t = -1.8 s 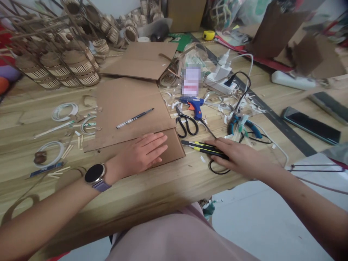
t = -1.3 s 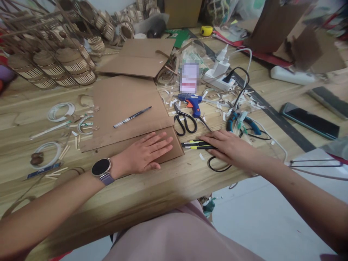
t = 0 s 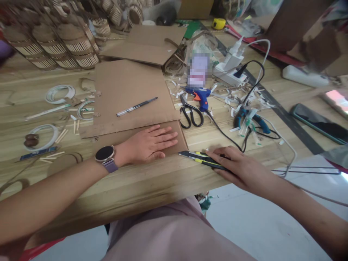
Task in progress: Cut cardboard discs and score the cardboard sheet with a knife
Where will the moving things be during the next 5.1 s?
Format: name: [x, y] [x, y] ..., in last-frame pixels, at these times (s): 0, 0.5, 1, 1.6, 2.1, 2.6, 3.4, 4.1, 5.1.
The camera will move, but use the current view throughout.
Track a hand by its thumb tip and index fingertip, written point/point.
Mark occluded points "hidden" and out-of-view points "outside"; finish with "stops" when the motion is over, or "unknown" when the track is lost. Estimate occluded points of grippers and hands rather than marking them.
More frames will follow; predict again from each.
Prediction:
yellow and black utility knife: [206, 161] [201, 162] [188, 166] [182, 166] [179, 167] [176, 168] [175, 164] [170, 167] [159, 168]
left hand: [166, 156]/[178, 141] [171, 141]/[180, 132] [168, 136]/[178, 133] [167, 133]/[178, 132] [166, 133]/[178, 133] [167, 132]/[177, 132] [158, 133]/[169, 131] [136, 140]/[147, 130] [135, 126]/[142, 121]
right hand: [215, 165]/[201, 151] [204, 169]/[197, 150] [194, 173]/[185, 154] [186, 174]/[178, 155] [181, 175]/[178, 159] [178, 177]/[175, 161] [181, 171]/[174, 157] [173, 176]/[168, 159] [161, 179]/[158, 163]

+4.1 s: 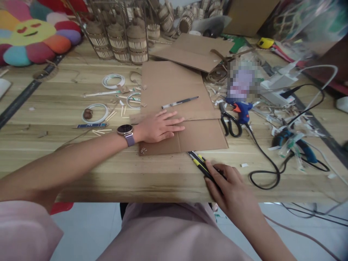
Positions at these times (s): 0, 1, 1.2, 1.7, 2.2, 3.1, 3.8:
yellow and black utility knife: [205, 169] [195, 167] [186, 168] [183, 167] [180, 169] [173, 169] [165, 170]
left hand: [173, 135]/[184, 129] [176, 123]/[180, 119] stops
right hand: [208, 179]/[204, 161] [196, 178]/[193, 162] [190, 178]/[186, 163] [188, 176]/[183, 161] [186, 177]/[181, 162] [179, 180]/[175, 165] [179, 176]/[166, 166]

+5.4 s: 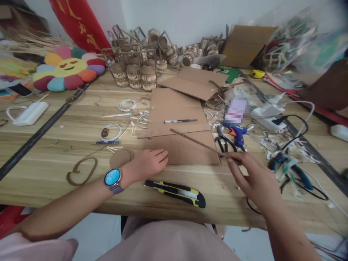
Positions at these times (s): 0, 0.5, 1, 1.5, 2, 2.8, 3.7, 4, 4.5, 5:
thin cardboard strip: [200, 144] [190, 125] [193, 126] [193, 126] [193, 126] [194, 134] [184, 158] [185, 137] [195, 108] [195, 108]
wide cardboard strip: [174, 130] [174, 130] [174, 130] [174, 130] [174, 130] [174, 130] [174, 130] [174, 130] [176, 127] [183, 155]
left hand: [163, 162]/[166, 161] [144, 165]/[146, 161] [145, 164]/[148, 163] [145, 164]/[148, 163] [145, 162]/[149, 161] [139, 160]/[143, 159] [152, 159]/[155, 160] [150, 140]/[151, 136] [149, 136]/[152, 133] [157, 154]/[162, 152]
right hand: [229, 161]/[224, 159] [192, 138]/[190, 129] [184, 156]/[181, 150] [184, 159]/[180, 152] [185, 203]/[178, 189] [207, 138]/[203, 139] [203, 155]/[199, 157] [206, 136]/[204, 140] [206, 135]/[202, 129] [203, 156]/[198, 145]

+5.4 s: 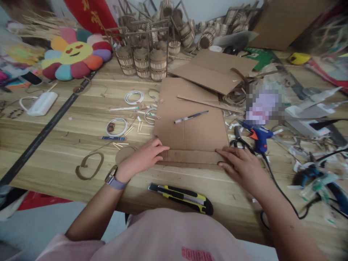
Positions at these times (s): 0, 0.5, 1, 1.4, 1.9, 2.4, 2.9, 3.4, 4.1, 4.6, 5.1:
black and clear pen: [191, 117] [191, 117] [191, 117] [191, 117] [191, 117] [191, 117] [191, 117] [191, 117] [191, 117] [191, 117] [248, 110]
left hand: [160, 156]/[168, 150] [151, 155]/[161, 148] [153, 156]/[161, 149] [154, 156]/[161, 150] [155, 156]/[163, 150] [155, 155]/[163, 151] [155, 156]/[162, 150] [153, 156]/[162, 152] [180, 149]/[201, 158] [188, 154]/[206, 159] [188, 150]/[205, 159]
right hand: [220, 162]/[215, 151] [223, 163]/[216, 152] [227, 162]/[219, 153] [231, 163]/[219, 153] [232, 163]/[220, 153] [238, 163]/[221, 154] [238, 164]/[222, 155] [236, 163]/[222, 153] [237, 163]/[221, 153] [208, 126]/[200, 124] [236, 112]/[235, 110]

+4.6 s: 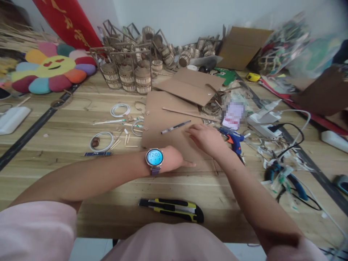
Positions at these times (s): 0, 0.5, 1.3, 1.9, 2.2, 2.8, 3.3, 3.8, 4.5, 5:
black and clear pen: [176, 128] [220, 120] [219, 169] [220, 168] [220, 173] [212, 191] [238, 186] [224, 175] [232, 182] [207, 192]
right hand: [191, 135]/[185, 133] [213, 121]/[212, 120] [217, 170]/[212, 174] [220, 170]/[213, 175] [216, 170]/[211, 171] [192, 180]/[188, 183] [222, 171]/[216, 169] [217, 170]/[213, 173] [218, 171]/[211, 163] [190, 182]/[185, 181]

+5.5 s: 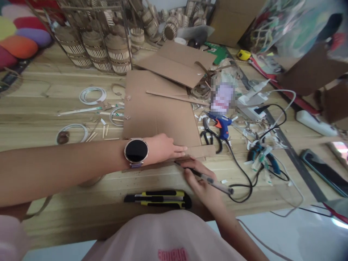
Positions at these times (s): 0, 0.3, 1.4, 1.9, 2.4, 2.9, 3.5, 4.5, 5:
black and clear pen: [206, 178] [265, 179] [240, 175] [231, 175] [233, 186] [156, 182] [153, 183] [153, 185] [157, 181]
right hand: [187, 169]/[180, 171] [236, 163]/[230, 161] [218, 163]/[212, 162] [209, 164]/[202, 164] [205, 170]/[200, 169] [141, 178]/[133, 178] [137, 177]/[129, 178] [138, 179]/[128, 178] [142, 175]/[135, 175]

